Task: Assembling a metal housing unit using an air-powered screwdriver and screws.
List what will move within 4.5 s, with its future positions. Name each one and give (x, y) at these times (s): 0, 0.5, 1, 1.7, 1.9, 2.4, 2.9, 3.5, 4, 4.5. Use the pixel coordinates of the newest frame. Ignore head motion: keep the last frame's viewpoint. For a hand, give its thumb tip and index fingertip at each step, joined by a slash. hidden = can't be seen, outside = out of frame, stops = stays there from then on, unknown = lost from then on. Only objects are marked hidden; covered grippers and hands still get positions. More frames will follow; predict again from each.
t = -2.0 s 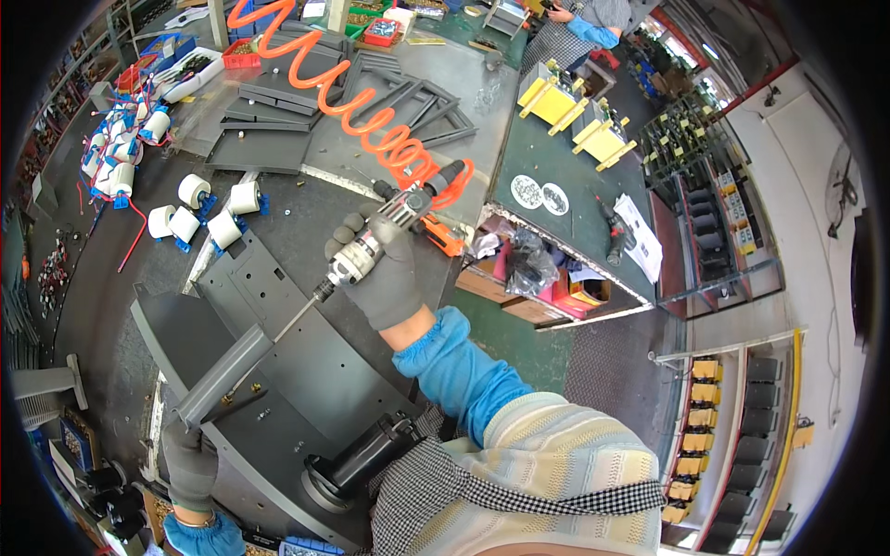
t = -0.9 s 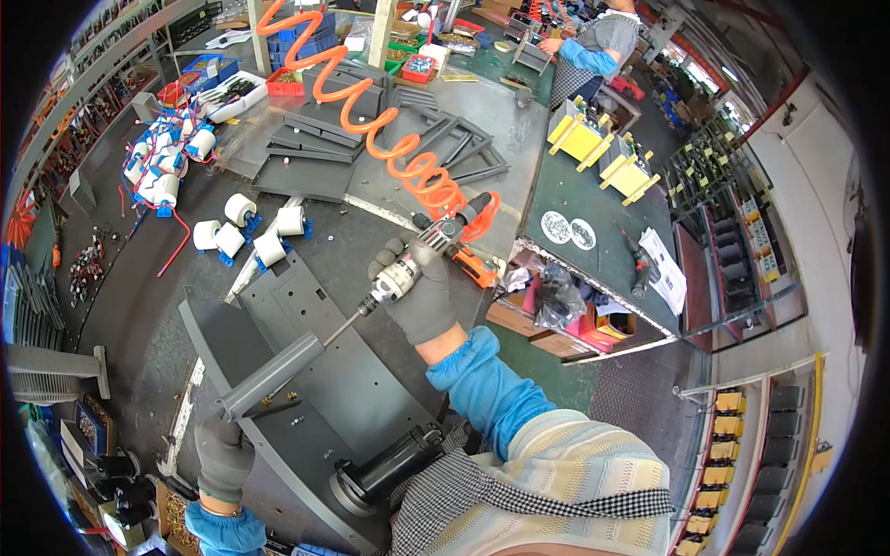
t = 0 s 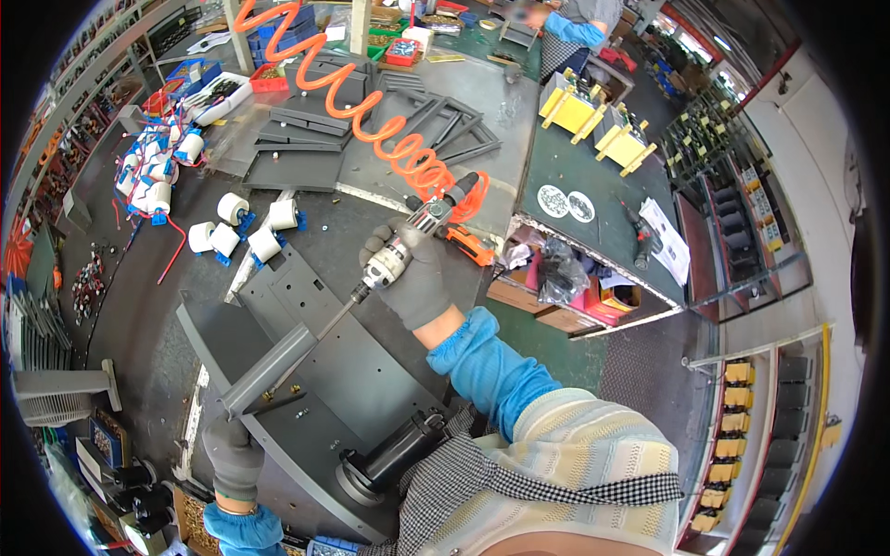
pneumatic screwdriver with orange coiled hose: (399, 250) (401, 250) (398, 246) (406, 250) (400, 253) (405, 259) (404, 259) (422, 264) (410, 274) (411, 269)
gray metal housing with handle and black motor: (314, 396) (314, 395) (313, 394) (317, 399) (312, 406) (311, 407) (312, 406) (316, 405) (316, 406) (333, 387)
left hand: (250, 423)/(250, 424) (253, 422)/(251, 413) (247, 426)/(250, 422) (255, 413)/(254, 412) (254, 420)/(254, 416) (255, 420)/(254, 418) (254, 422)/(254, 416) (252, 418)/(251, 410) (277, 410)/(277, 397) (288, 390)/(286, 381)
right hand: (406, 229)/(396, 225) (409, 229)/(396, 225) (405, 224)/(393, 219) (417, 223)/(398, 226) (414, 222)/(397, 223) (419, 227)/(405, 227) (420, 228)/(404, 224) (431, 236)/(419, 225) (413, 247)/(408, 242) (418, 244)/(406, 250)

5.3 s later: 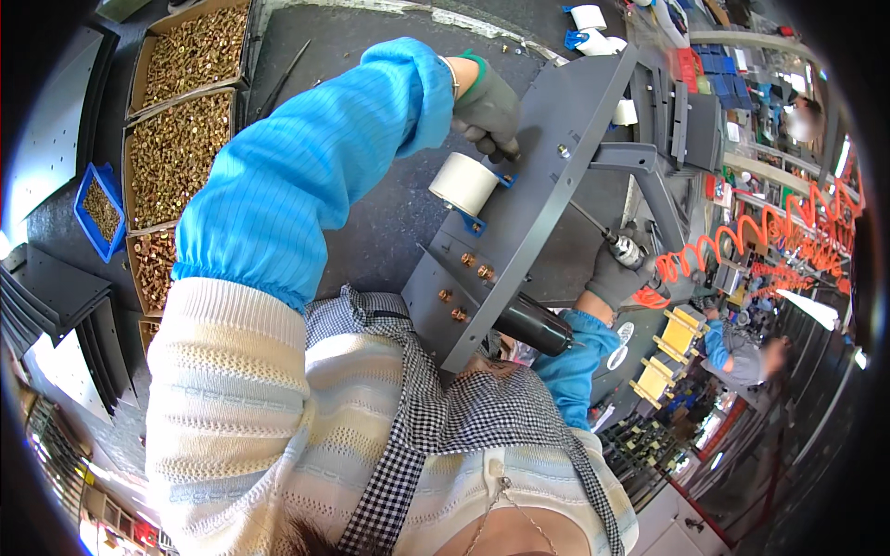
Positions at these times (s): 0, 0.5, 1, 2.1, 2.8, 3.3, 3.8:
pneumatic screwdriver with orange coiled hose: (627, 252) (618, 250) (605, 247) stops
gray metal housing with handle and black motor: (542, 215) (507, 209) hidden hidden hidden hidden hidden
right hand: (656, 259)/(649, 245) (646, 257)/(639, 245) (628, 249)/(622, 241) stops

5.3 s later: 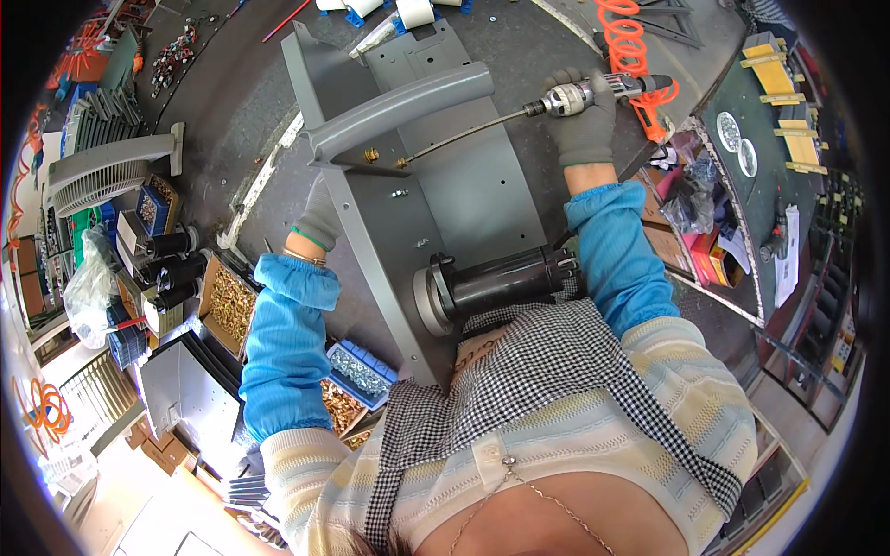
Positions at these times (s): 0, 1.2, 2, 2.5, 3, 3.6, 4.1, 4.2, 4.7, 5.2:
pneumatic screwdriver with orange coiled hose: (576, 97) (577, 99) (574, 98) (575, 93) (645, 84) (577, 44) (560, 62) stops
gray metal housing with handle and black motor: hidden hidden hidden hidden (435, 194) (435, 194) (435, 194) (435, 194) (438, 191) (460, 180)
right hand: (593, 73)/(581, 71) (597, 76)/(584, 74) (595, 75)/(583, 72) (594, 71)/(581, 70) (662, 68)/(653, 74) (577, 76)/(585, 42) (561, 84)/(571, 58) (563, 87)/(572, 63) (563, 90)/(568, 69) (562, 82)/(563, 66)

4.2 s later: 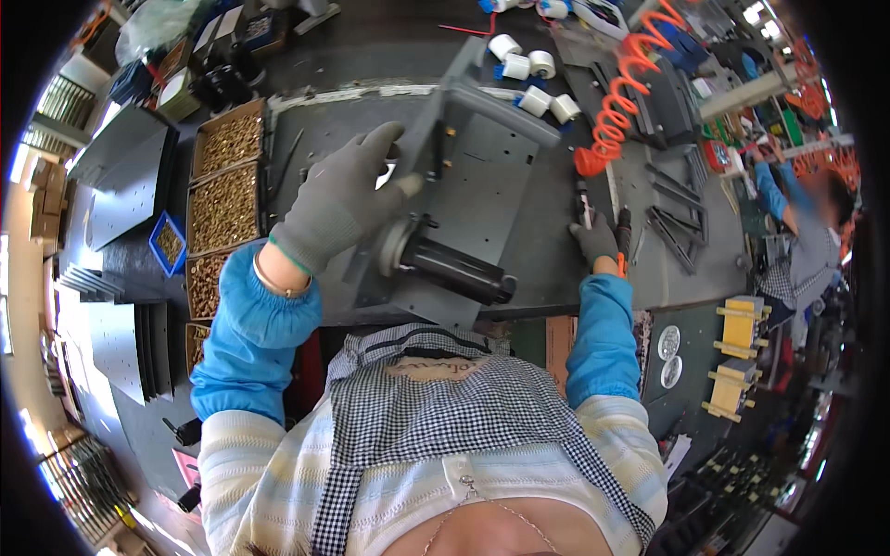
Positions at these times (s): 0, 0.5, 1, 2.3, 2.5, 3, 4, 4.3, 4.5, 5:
gray metal housing with handle and black motor: (459, 195) (464, 189) (476, 199) (457, 186) stops
gray flanged metal side panel: hidden hidden hidden hidden (614, 82) (652, 5) (623, 252) (636, 203) (586, 164) (546, 219)
left hand: (405, 182)/(394, 128) (406, 174)/(412, 138) (400, 167)/(431, 127) (592, 100)/(596, 98) (601, 107)/(606, 107) outside (605, 341)/(628, 326) (637, 268)/(658, 255) (608, 225)/(621, 215) (552, 252)/(560, 240)

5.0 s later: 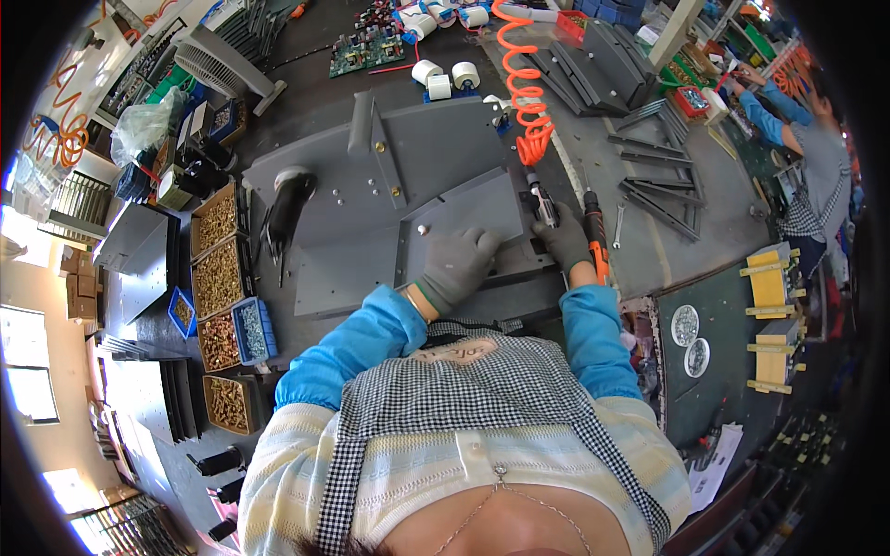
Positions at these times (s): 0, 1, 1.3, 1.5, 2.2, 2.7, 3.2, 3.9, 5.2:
pneumatic screwdriver with orange coiled hose: (545, 208) (543, 211) (541, 210) (543, 211) (542, 208) (544, 206) (532, 160) (529, 218) (624, 181)
gray flanged metal side panel: (462, 225) (440, 253) (440, 264) (453, 269) (453, 217) (427, 203) (420, 199) (385, 227) (389, 240)
left hand: (488, 257)/(492, 242) (420, 268)/(386, 222) (404, 261)/(387, 246) (418, 265)/(415, 254) (405, 279)/(401, 258) (424, 265)/(409, 246) (415, 254)/(409, 238) (391, 278)/(380, 279) (280, 166)/(274, 156)
right hand: (536, 225)/(553, 204) (533, 231)/(560, 202) (532, 232)/(558, 203) (533, 232)/(560, 203) (534, 231)/(561, 201) (537, 230)/(561, 199) (528, 162)/(533, 128) (522, 212)/(520, 180) (605, 176)/(614, 167)

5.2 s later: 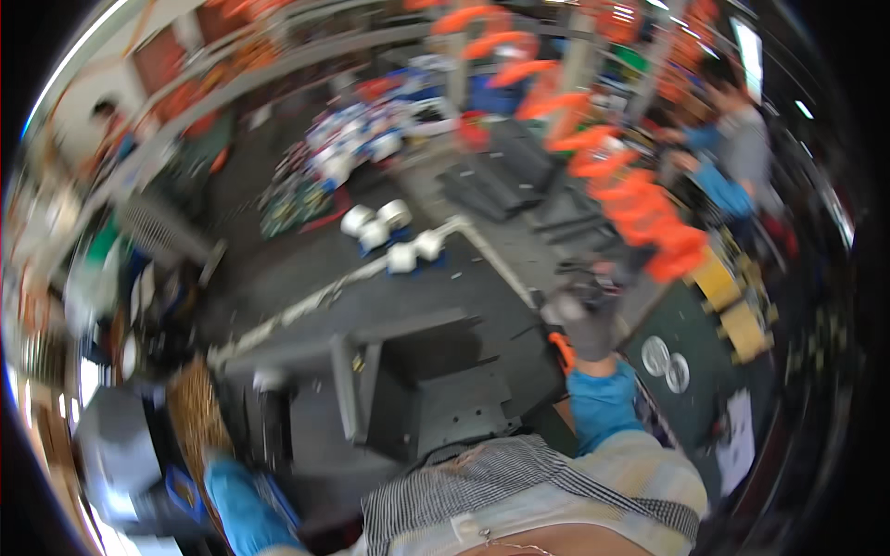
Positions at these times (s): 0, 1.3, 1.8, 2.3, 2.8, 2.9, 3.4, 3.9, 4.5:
pneumatic screwdriver with orange coiled hose: (584, 295) (681, 354) (570, 366) (567, 381) (550, 385) (545, 375) (558, 351) (628, 308) (662, 300)
small brass screw: hidden hidden hidden (331, 497) (325, 477) (334, 474) (397, 473) (402, 341) (454, 268)
left hand: (253, 324)/(245, 313) (289, 370)/(299, 361) (275, 496)/(283, 498) (311, 494)/(323, 491) (311, 479)/(322, 472) (319, 476)/(328, 471) (340, 495)/(337, 475) (372, 427)/(364, 415) (404, 435)/(401, 439)
right hand: (568, 297)/(573, 285) (656, 381)/(673, 322) (559, 385)/(545, 314) (553, 400)/(544, 330) (540, 395)/(540, 329) (535, 378)/(537, 316) (588, 329)/(570, 296) (664, 298)/(653, 273) (696, 296)/(687, 276)

